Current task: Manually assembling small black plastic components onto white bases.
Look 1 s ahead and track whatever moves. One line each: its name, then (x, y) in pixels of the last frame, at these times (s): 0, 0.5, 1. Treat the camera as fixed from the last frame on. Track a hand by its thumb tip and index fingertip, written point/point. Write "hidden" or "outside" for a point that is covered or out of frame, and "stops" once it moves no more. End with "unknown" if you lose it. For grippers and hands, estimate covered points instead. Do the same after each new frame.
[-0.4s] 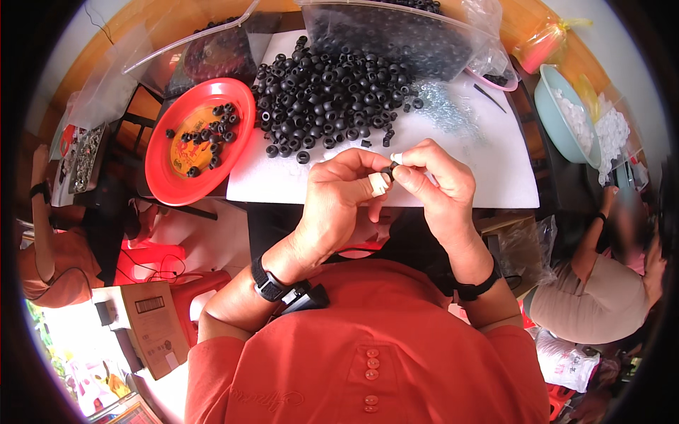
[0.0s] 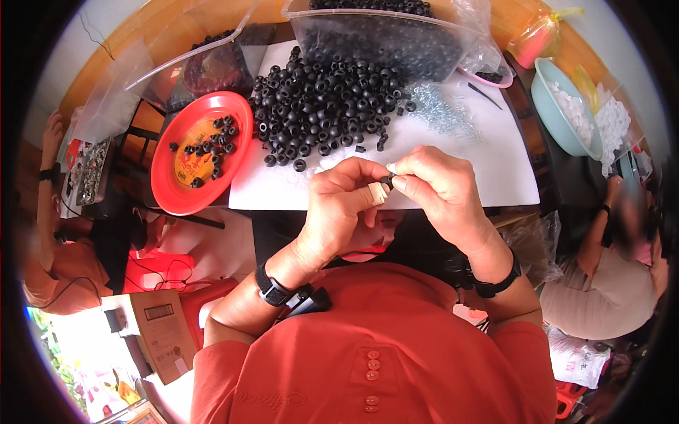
right hand: (402, 178)/(401, 173) (400, 181)/(401, 174) (386, 190)/(391, 179)

